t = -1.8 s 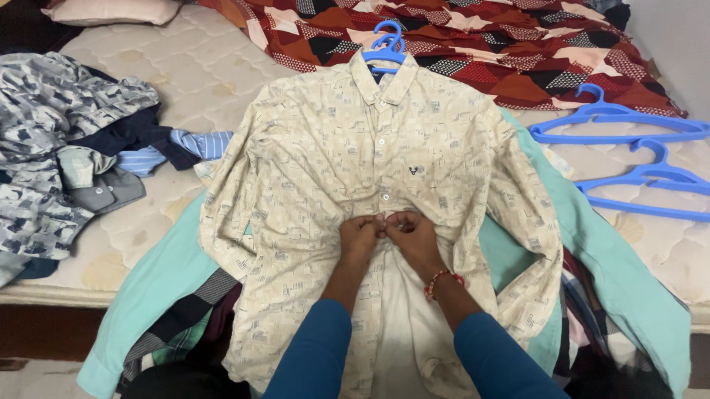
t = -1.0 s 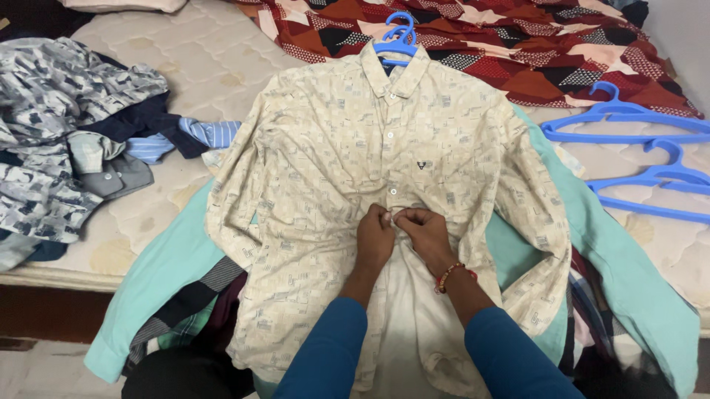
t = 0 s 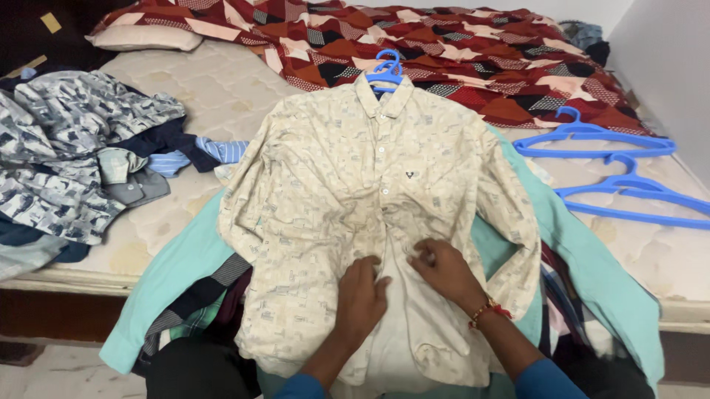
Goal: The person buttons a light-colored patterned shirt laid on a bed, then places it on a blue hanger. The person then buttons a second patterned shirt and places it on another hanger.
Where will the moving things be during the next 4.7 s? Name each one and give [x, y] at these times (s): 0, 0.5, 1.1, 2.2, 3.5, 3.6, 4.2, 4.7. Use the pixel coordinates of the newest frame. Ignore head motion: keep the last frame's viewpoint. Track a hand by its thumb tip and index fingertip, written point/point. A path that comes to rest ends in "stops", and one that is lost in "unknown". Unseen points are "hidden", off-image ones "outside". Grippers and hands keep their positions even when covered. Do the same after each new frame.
left hand: [387, 279]/[378, 260] [347, 267]/[350, 257] [392, 285]/[384, 277] [388, 243]/[388, 244] [386, 247]/[389, 247] [386, 248]/[389, 248] [387, 248]/[388, 248] [386, 243]/[387, 253]
right hand: [411, 260]/[419, 251] [421, 259]/[435, 280] [397, 257]/[403, 264] [394, 239]/[398, 250] [404, 245]/[394, 244] [401, 245]/[394, 246] [398, 246]/[394, 249] [389, 249]/[393, 254]

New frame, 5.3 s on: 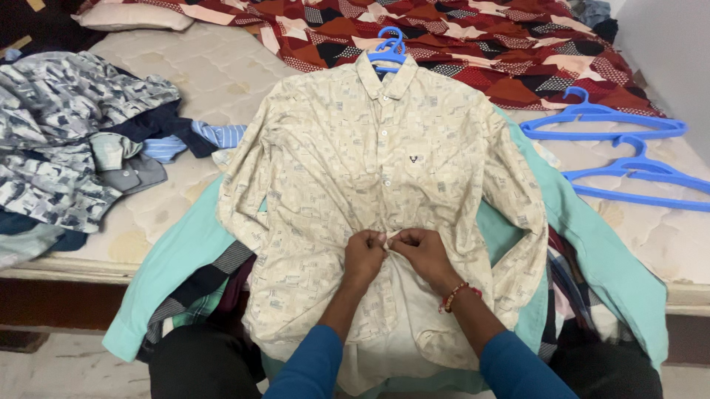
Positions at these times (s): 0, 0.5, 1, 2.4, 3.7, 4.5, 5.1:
cream patterned shirt: [382, 205] [380, 204] [382, 211] [384, 212] [382, 184] stops
left hand: [382, 234]/[386, 241] [383, 238]/[381, 241] [392, 294]/[381, 284] [344, 264]/[342, 256] [364, 212]/[364, 200] [383, 210]/[379, 211] [388, 207]/[389, 208]
right hand: [391, 243]/[391, 244] [395, 242]/[393, 243] [415, 278]/[422, 268] [472, 264]/[470, 254] [379, 212]/[388, 193] [402, 212]/[407, 205] [393, 207]/[399, 207]

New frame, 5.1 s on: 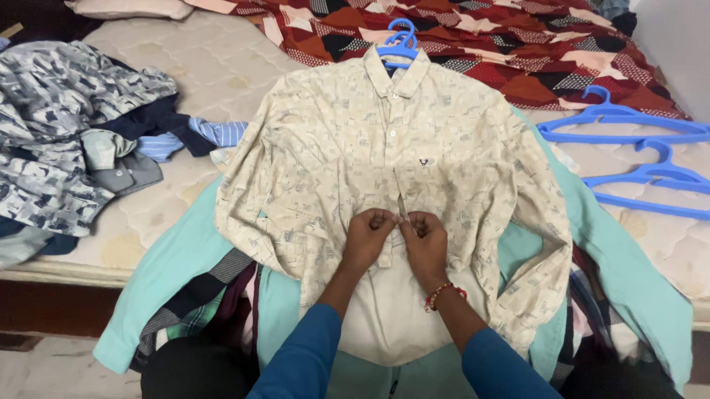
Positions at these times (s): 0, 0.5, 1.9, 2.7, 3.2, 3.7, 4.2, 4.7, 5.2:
cream patterned shirt: [389, 194] [390, 194] [389, 195] [389, 200] [393, 212] [379, 221] [390, 217] [386, 235] [383, 201]
left hand: [395, 218]/[395, 220] [394, 221]/[394, 221] [391, 218]/[390, 220] [359, 264]/[365, 240] [314, 294]/[310, 245] [270, 318]/[275, 301] [314, 322]/[325, 290] [325, 295]/[320, 297] [334, 161]/[333, 140]
right hand: [401, 220]/[407, 219] [402, 222]/[400, 222] [400, 226]/[400, 224] [435, 249]/[436, 227] [483, 276]/[483, 258] [487, 315]/[487, 279] [486, 284]/[493, 270] [489, 335]/[484, 332] [442, 141]/[448, 122]

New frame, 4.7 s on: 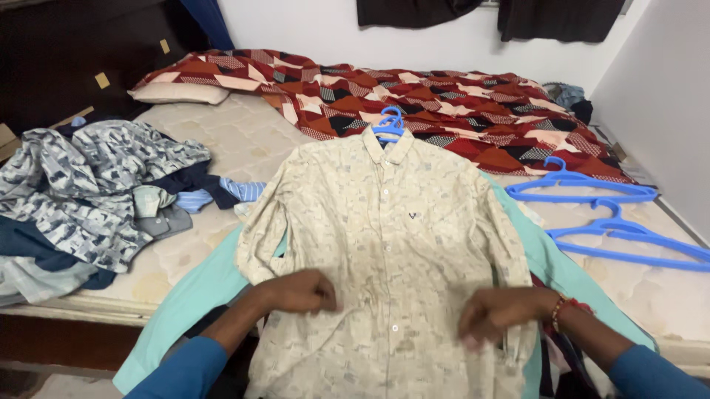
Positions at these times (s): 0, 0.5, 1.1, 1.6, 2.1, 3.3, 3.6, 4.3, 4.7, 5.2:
cream patterned shirt: [385, 260] [382, 235] [384, 205] [388, 182] [436, 138] [434, 109] [429, 101] [434, 125] [433, 118] [466, 133]
blue plastic hanger: [388, 129] [388, 129] [388, 129] [395, 87] outside outside outside outside outside outside
left hand: [336, 307]/[331, 311] [343, 202]/[343, 187] [344, 148]/[346, 126] [345, 122]/[338, 115] [356, 16]/[349, 25] outside outside outside outside outside
right hand: [471, 340]/[468, 342] [428, 188]/[432, 175] [423, 147]/[430, 147] [446, 111]/[453, 108] [553, 16]/[560, 20] outside outside [607, 49]/[611, 38] [638, 46]/[675, 46] [696, 14]/[690, 22]

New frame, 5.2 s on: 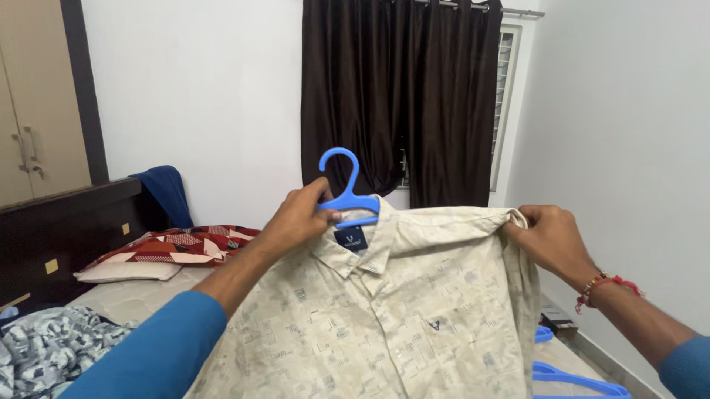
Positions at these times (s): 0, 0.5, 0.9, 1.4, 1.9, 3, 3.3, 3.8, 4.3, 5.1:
cream patterned shirt: [377, 319] [349, 324] [352, 335] [352, 339] [346, 343] [361, 331] [346, 343] [350, 354] [349, 372] [345, 373]
blue plastic hanger: [348, 201] [343, 189] [362, 202] [360, 210] [371, 205] [402, 183] [400, 211] [363, 240] [346, 260] [343, 293]
left hand: [338, 212]/[325, 206] [332, 196]/[323, 191] [350, 207]/[340, 203] [347, 213]/[341, 209] [339, 197]/[330, 191] [231, 253]/[236, 266] [173, 254]/[211, 296] [303, 276]/[289, 287] [297, 326]/[277, 290] [291, 345]/[279, 321]
right hand: [508, 226]/[510, 228] [553, 354]/[567, 357] [438, 254]/[437, 247] [499, 270]/[499, 264] [409, 236]/[413, 239] [443, 214]/[443, 223] [444, 247]/[431, 253] [403, 266]/[405, 263] [420, 294]/[421, 292] [402, 315]/[406, 314]

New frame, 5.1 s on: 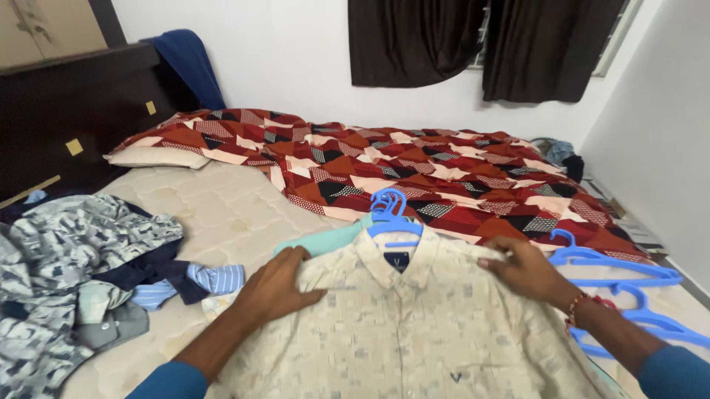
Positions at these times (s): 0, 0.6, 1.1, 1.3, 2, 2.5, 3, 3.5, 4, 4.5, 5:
cream patterned shirt: [397, 338] [393, 297] [384, 308] [384, 308] [388, 364] [376, 379] [365, 397] [392, 359] [392, 366] [393, 363] [396, 368]
blue plastic hanger: [396, 225] [390, 207] stops
left hand: [323, 295]/[306, 258] [337, 246]/[326, 223] [302, 247]/[283, 220] [267, 280]/[246, 255] outside/[166, 393] [150, 373]/[139, 373] [123, 347]/[150, 341] outside/[86, 391] [193, 366]/[189, 344] outside/[216, 363] outside/[243, 384]
right hand: [480, 262]/[484, 258] [448, 235]/[455, 225] [430, 230]/[443, 208] [400, 261]/[409, 227] [267, 397]/[264, 360] outside outside outside [263, 350]/[243, 330] [306, 374]/[310, 367] [356, 380]/[350, 374]

